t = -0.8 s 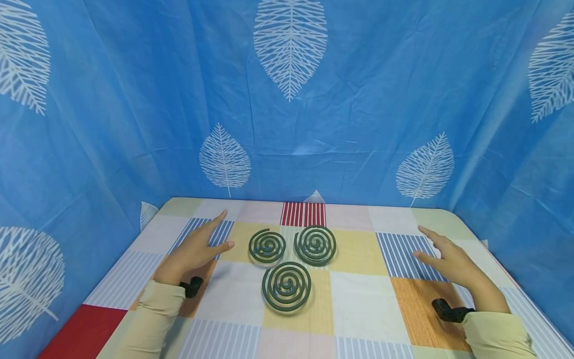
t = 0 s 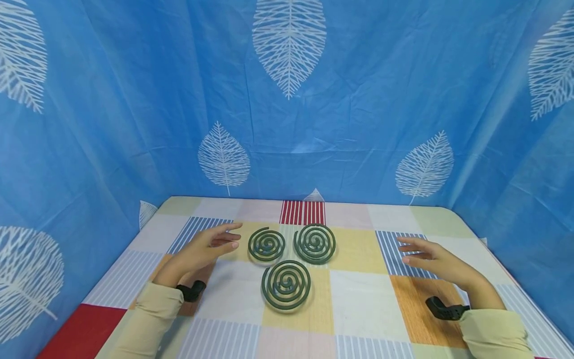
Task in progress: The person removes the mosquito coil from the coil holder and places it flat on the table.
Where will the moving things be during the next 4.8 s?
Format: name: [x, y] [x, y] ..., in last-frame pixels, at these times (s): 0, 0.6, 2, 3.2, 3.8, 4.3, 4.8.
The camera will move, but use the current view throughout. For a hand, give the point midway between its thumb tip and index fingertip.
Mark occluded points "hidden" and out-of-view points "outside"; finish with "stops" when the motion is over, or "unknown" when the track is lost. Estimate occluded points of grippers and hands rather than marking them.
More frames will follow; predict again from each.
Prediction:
left hand: [241, 235] [254, 244] [268, 264] [269, 277] [268, 280] stops
right hand: [403, 251] [389, 249] [352, 267] [324, 279] [311, 277] stops

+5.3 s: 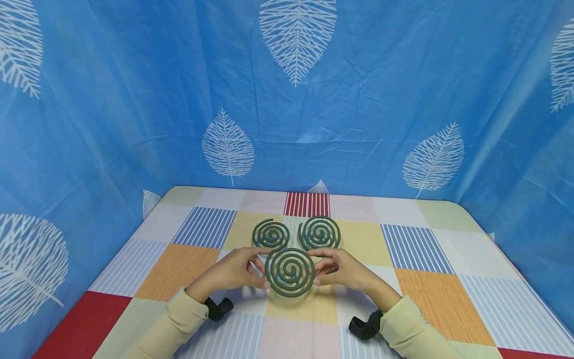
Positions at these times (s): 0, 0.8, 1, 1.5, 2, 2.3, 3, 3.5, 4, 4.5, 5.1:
green spiral mosquito coil: [291, 272] [297, 257] [301, 254] [314, 251] [326, 247] [333, 244] [351, 241] [362, 241] [370, 240] stops
left hand: [273, 268] [279, 251] [282, 250] [295, 248] [308, 242] [315, 240] [333, 238] [346, 238] [354, 237] [358, 236] [359, 238]
right hand: [312, 269] [320, 254] [324, 251] [336, 246] [345, 243] [353, 240] [370, 238] [382, 238] [390, 238] [393, 239] [395, 240]

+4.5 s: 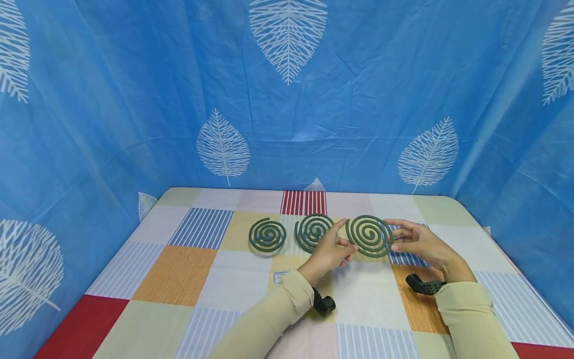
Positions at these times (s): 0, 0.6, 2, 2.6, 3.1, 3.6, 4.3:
left hand: [355, 233] [356, 235] [358, 242] [361, 248] [357, 248] [359, 247] [365, 240]

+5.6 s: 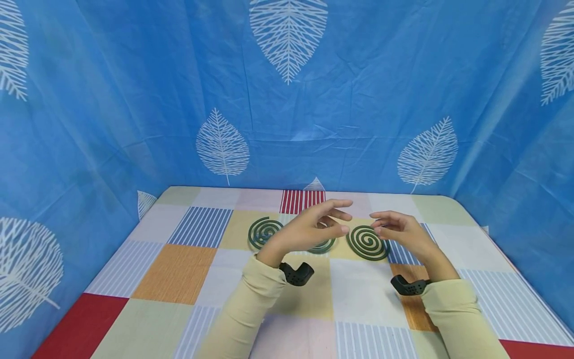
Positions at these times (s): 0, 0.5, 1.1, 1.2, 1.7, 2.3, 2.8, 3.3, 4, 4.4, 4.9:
left hand: [353, 217] [327, 212] [307, 210] [306, 209] [301, 212] [300, 215] [300, 220] [299, 222] [297, 227] [300, 231] [301, 232]
right hand: [377, 223] [368, 224] [358, 225] [357, 225] [349, 226] [343, 224] [339, 225] [335, 229] stops

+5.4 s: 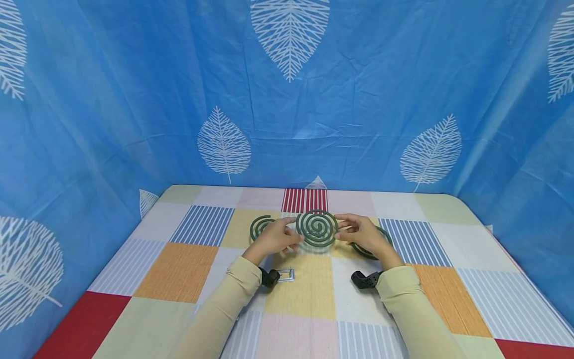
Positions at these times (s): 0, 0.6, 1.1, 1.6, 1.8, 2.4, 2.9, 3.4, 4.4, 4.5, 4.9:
green spiral mosquito coil: [317, 228] [318, 220] [319, 217] [322, 214] [323, 213] [332, 212] [342, 216] [348, 223] [362, 229] [364, 231] [370, 234]
left hand: [303, 228] [303, 218] [303, 212] [306, 208] [308, 207] [314, 207] [324, 214] [331, 221] [347, 228] [348, 230] [354, 234]
right hand: [337, 227] [339, 220] [341, 217] [344, 214] [345, 214] [354, 211] [364, 214] [370, 220] [383, 228] [384, 230] [389, 233]

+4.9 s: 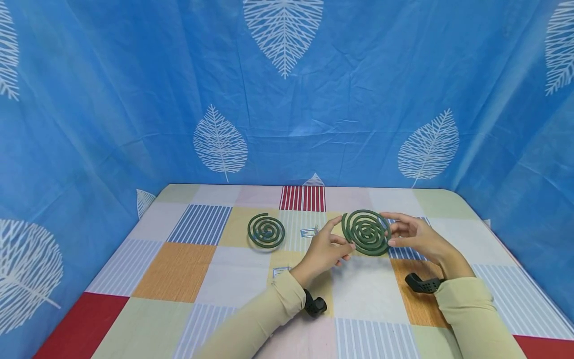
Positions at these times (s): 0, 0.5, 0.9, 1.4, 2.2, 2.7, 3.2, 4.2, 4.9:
green spiral mosquito coil: [367, 230] [379, 229] [390, 232] [400, 234] [410, 237] stops
left hand: [352, 231] [365, 230] [374, 233] [383, 235] [395, 239] stops
right hand: [386, 229] [401, 228] [412, 229] [424, 234] [436, 238] stops

